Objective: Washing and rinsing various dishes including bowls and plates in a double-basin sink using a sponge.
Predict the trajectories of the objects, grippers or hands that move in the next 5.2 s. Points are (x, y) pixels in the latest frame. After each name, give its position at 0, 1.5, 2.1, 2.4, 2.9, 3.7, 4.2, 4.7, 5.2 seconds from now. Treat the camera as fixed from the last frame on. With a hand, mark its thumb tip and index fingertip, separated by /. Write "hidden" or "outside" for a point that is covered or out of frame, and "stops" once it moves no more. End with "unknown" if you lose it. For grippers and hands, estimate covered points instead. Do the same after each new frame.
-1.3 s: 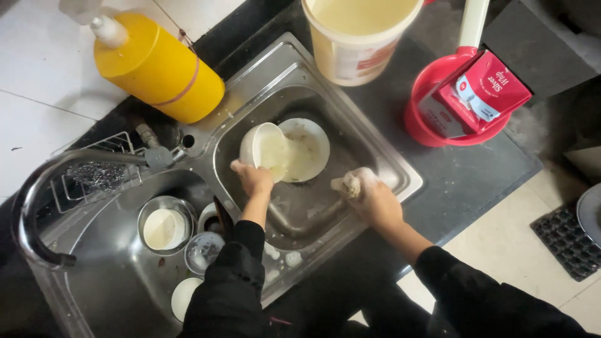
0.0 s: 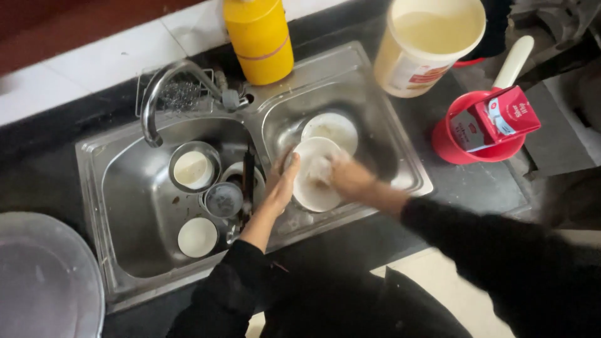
white ceramic bowl: (317, 174) (311, 176) (315, 190) (306, 175) (296, 165) (322, 181) (299, 162) (298, 169) (296, 175)
soapy beige sponge cloth: (320, 172) (321, 160) (318, 171) (306, 193) (319, 139) (329, 171) (336, 193) (335, 174) (303, 138)
left hand: (297, 152)/(292, 145) (295, 141)/(289, 140) (302, 182)/(304, 157) (278, 179)/(279, 154) (289, 173)/(288, 169) (331, 176)/(314, 174) (277, 158)/(267, 161) (266, 164)/(258, 154) (269, 159)/(277, 145)
right hand: (322, 190)/(327, 185) (336, 180)/(337, 179) (337, 174)/(337, 171) (309, 205)/(315, 197) (319, 170)/(313, 157) (319, 147)/(301, 149) (335, 146)/(303, 162) (321, 177)/(326, 156) (309, 151)/(303, 135)

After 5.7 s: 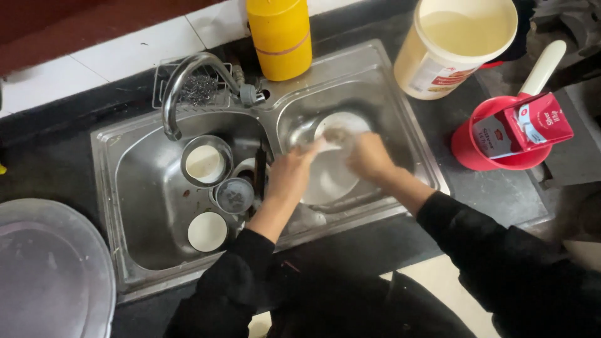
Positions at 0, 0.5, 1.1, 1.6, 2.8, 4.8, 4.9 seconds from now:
white ceramic bowl: (326, 173) (324, 168) (319, 172) (332, 190) (311, 176) (178, 207) (178, 207)
soapy beige sponge cloth: (336, 139) (359, 175) (324, 141) (317, 141) (345, 183) (413, 184) (419, 186)
left hand: (299, 156)/(316, 140) (299, 172)/(285, 161) (292, 169)/(293, 156) (329, 171)/(302, 159) (299, 168)/(285, 171) (319, 161)/(325, 166) (337, 149)/(332, 157)
right hand: (343, 161)/(346, 150) (349, 173)/(347, 169) (322, 157)/(322, 142) (310, 142)/(307, 140) (322, 167)/(325, 170) (430, 176)/(422, 175) (428, 174)/(420, 172)

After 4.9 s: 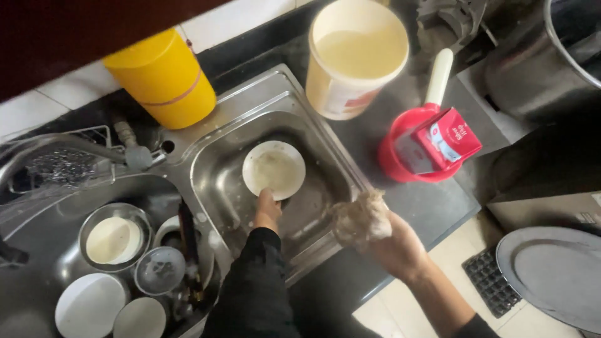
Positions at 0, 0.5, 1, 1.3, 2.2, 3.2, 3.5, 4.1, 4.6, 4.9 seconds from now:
white shallow plate: (274, 170) (270, 182) (256, 220) (247, 234) (228, 229) (230, 219) (231, 223) (225, 224) (210, 225) (217, 218)
soapy beige sponge cloth: (362, 220) (365, 206) (261, 223) (241, 190) (225, 207) (228, 202) (236, 188) (246, 177) (241, 210) (236, 217)
left hand: (273, 184)/(270, 191) (265, 188)/(257, 191) (222, 220)/(226, 221) (217, 230)/(209, 230) (204, 228)/(197, 218) (212, 220)/(204, 208) (204, 221)/(197, 209) (198, 216)/(200, 206) (191, 213)/(188, 202) (197, 212)/(192, 200)
right hand: (367, 206)/(359, 202) (345, 204)/(333, 184) (247, 244)/(251, 233) (228, 217)/(207, 193) (228, 226)/(221, 205) (231, 225)/(228, 206) (234, 227)/(234, 206) (253, 225)/(256, 206) (236, 236)/(240, 225) (234, 240)/(240, 226)

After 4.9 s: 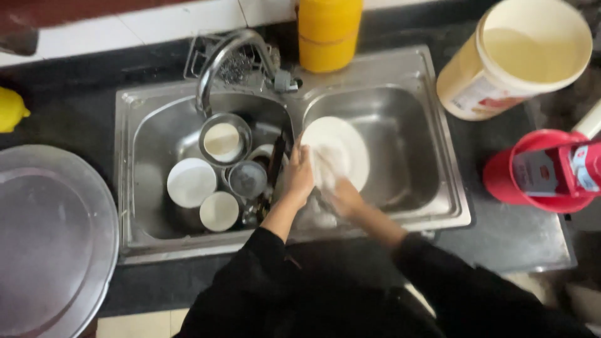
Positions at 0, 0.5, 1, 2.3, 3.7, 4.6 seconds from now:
white shallow plate: (334, 157) (340, 163) (339, 159) (337, 164) (317, 154) (318, 154)
soapy beige sponge cloth: (327, 171) (338, 130) (360, 161) (362, 145) (337, 161) (342, 155)
left hand: (308, 149)/(303, 140) (316, 157)/(310, 138) (320, 164)/(313, 147) (315, 160)/(307, 148) (289, 155)/(285, 145) (290, 150)/(289, 141)
right hand: (318, 188)/(325, 179) (333, 157)/(325, 121) (345, 156)/(355, 148) (353, 147)/(367, 122) (314, 171)/(323, 168) (330, 166)/(327, 155)

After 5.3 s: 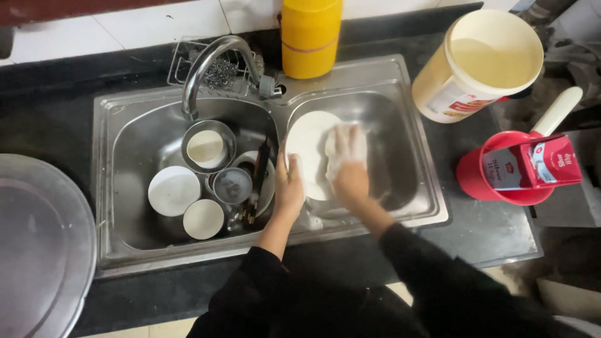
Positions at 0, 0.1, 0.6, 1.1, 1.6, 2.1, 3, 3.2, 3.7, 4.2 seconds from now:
white shallow plate: (317, 155) (321, 154) (334, 168) (323, 177) (319, 190) (322, 181) (323, 162) (328, 174) (312, 176) (309, 172)
soapy beige sponge cloth: (344, 149) (343, 163) (379, 184) (376, 163) (323, 163) (353, 158) (357, 165) (345, 136) (347, 155) (328, 150)
left hand: (293, 155)/(286, 142) (301, 158)/(294, 140) (311, 182)/(330, 163) (292, 164)/(298, 163) (307, 171)/(309, 179) (315, 172)/(308, 185) (318, 176)/(307, 185) (315, 164)/(306, 176) (287, 152)/(289, 170) (291, 149)/(285, 165)
right hand: (331, 158)/(336, 132) (332, 156)/(352, 140) (364, 198)/(357, 145) (363, 155)/(367, 131) (301, 161)/(304, 149) (346, 146)/(346, 137) (354, 146)/(348, 144) (330, 130)/(335, 124) (335, 141)/(339, 142) (311, 190)/(317, 179)

